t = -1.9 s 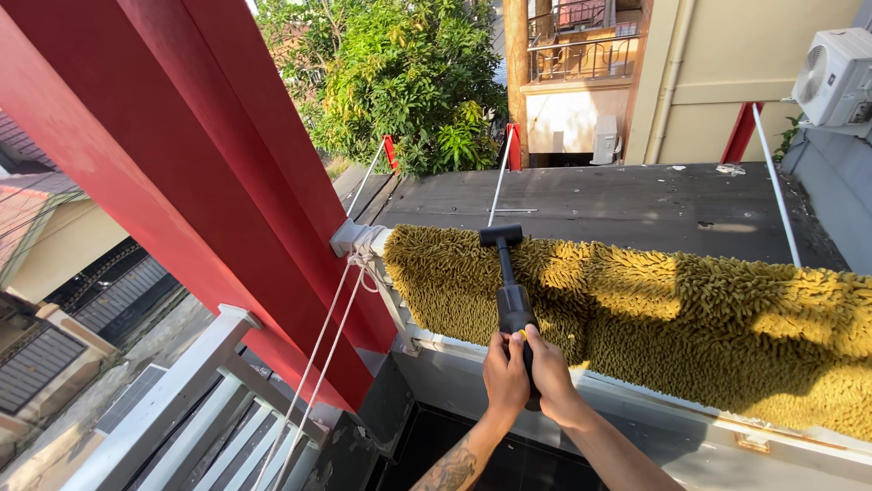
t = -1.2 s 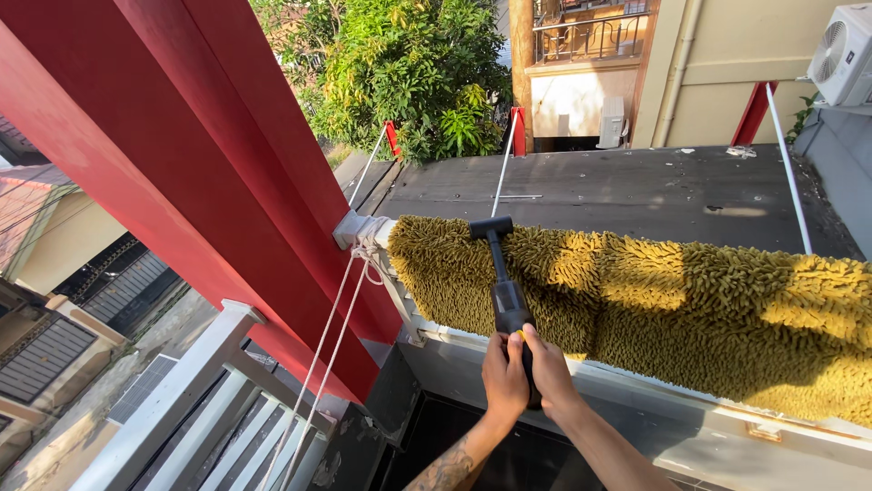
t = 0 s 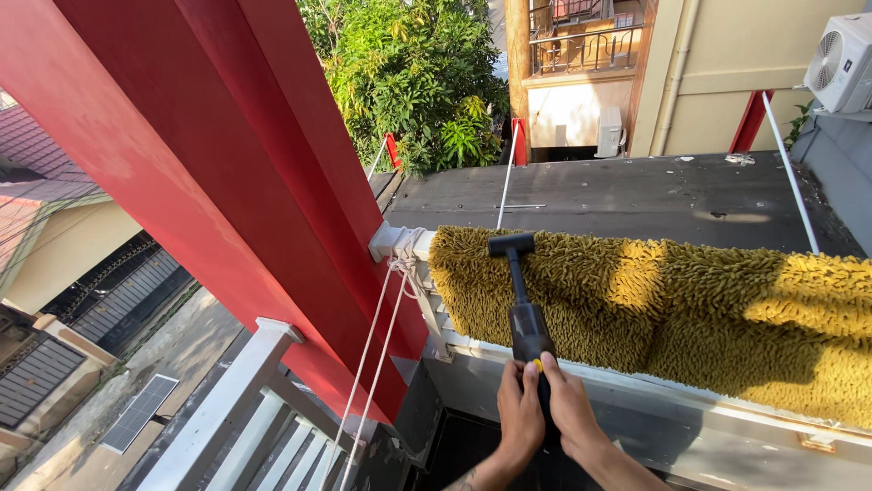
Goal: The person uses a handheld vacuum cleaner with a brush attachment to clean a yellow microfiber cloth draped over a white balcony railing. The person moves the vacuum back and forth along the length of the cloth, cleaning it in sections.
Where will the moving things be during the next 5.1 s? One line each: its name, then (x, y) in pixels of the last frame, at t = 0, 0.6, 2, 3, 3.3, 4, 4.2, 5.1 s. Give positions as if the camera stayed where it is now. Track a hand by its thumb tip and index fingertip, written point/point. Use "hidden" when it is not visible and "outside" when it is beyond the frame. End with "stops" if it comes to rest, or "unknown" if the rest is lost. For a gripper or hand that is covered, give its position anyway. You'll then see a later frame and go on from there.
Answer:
black handheld vacuum cleaner: (529, 329) (508, 334) (475, 299) (458, 292) (456, 308) (456, 293) (462, 323) (473, 303)
left hand: (530, 366)/(531, 377) (509, 368)/(511, 379) (470, 324)/(472, 337) (454, 312)/(457, 324) (452, 333)/(455, 343) (451, 313)/(455, 325) (457, 354)/(459, 366) (466, 326)/(469, 339)
right hand: (549, 358)/(529, 370) (526, 364)/(508, 379) (491, 326)/(476, 336) (474, 311)/(460, 328) (471, 333)/(456, 343) (471, 315)/(456, 330) (477, 353)/(460, 361) (487, 328)/(474, 345)

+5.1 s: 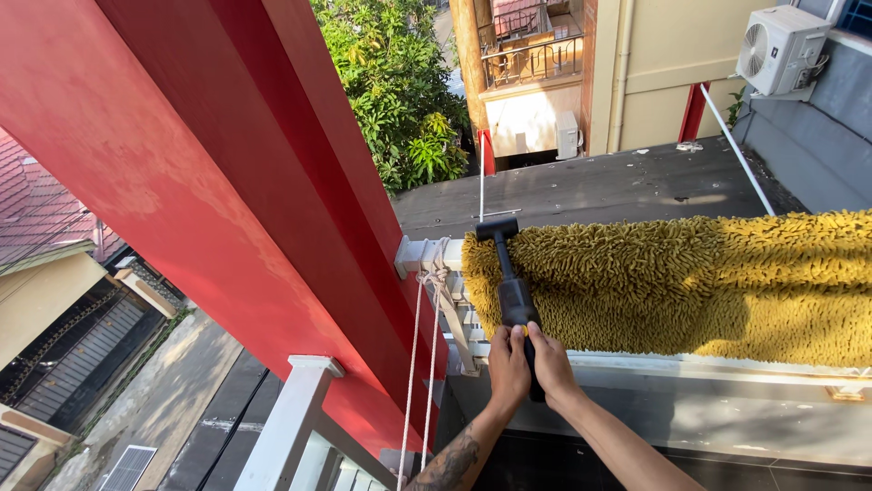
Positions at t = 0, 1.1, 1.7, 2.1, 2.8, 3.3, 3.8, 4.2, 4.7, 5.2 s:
black handheld vacuum cleaner: (516, 303) (530, 301) (541, 322) (551, 307) (575, 336) (590, 336) (595, 340) (600, 320) (613, 330) (613, 334)
left hand: (517, 326)/(519, 340) (528, 324)/(532, 340) (539, 349)/(542, 363) (548, 331)/(551, 345) (571, 370)/(575, 384) (588, 364)/(593, 374) (594, 365)/(602, 375) (601, 341)/(606, 357) (611, 352)/(616, 367) (615, 367)/(613, 381)
right hand: (533, 326)/(521, 346) (546, 325)/(530, 348) (558, 349)/(540, 363) (566, 331)/(547, 348) (591, 372)/(569, 378) (606, 365)/(583, 372) (609, 367)/(590, 378) (615, 343)/(594, 360) (628, 358)/(604, 368) (629, 362)/(606, 373)

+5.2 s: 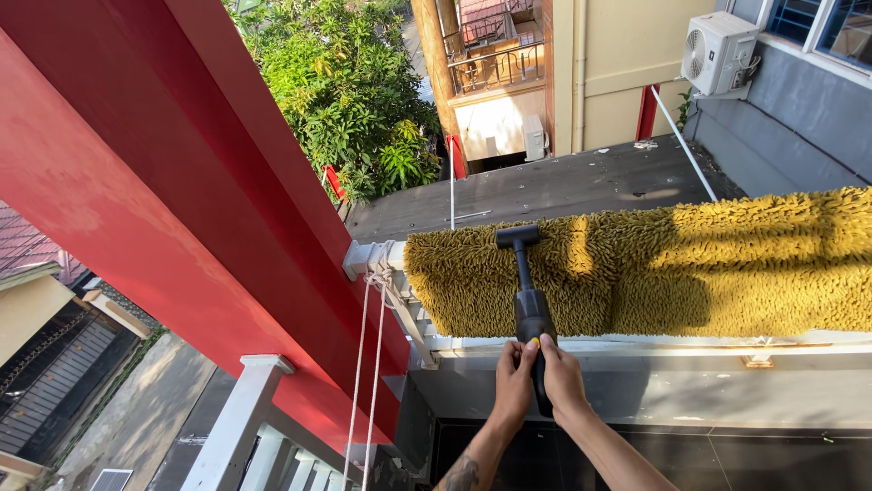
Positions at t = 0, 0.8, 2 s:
black handheld vacuum cleaner: (531, 314) (542, 297) (550, 305)
left hand: (529, 341)/(530, 354) (534, 321)/(538, 338) (551, 330)/(549, 344)
right hand: (547, 337)/(530, 349) (548, 326)/(533, 332) (565, 334)/(550, 336)

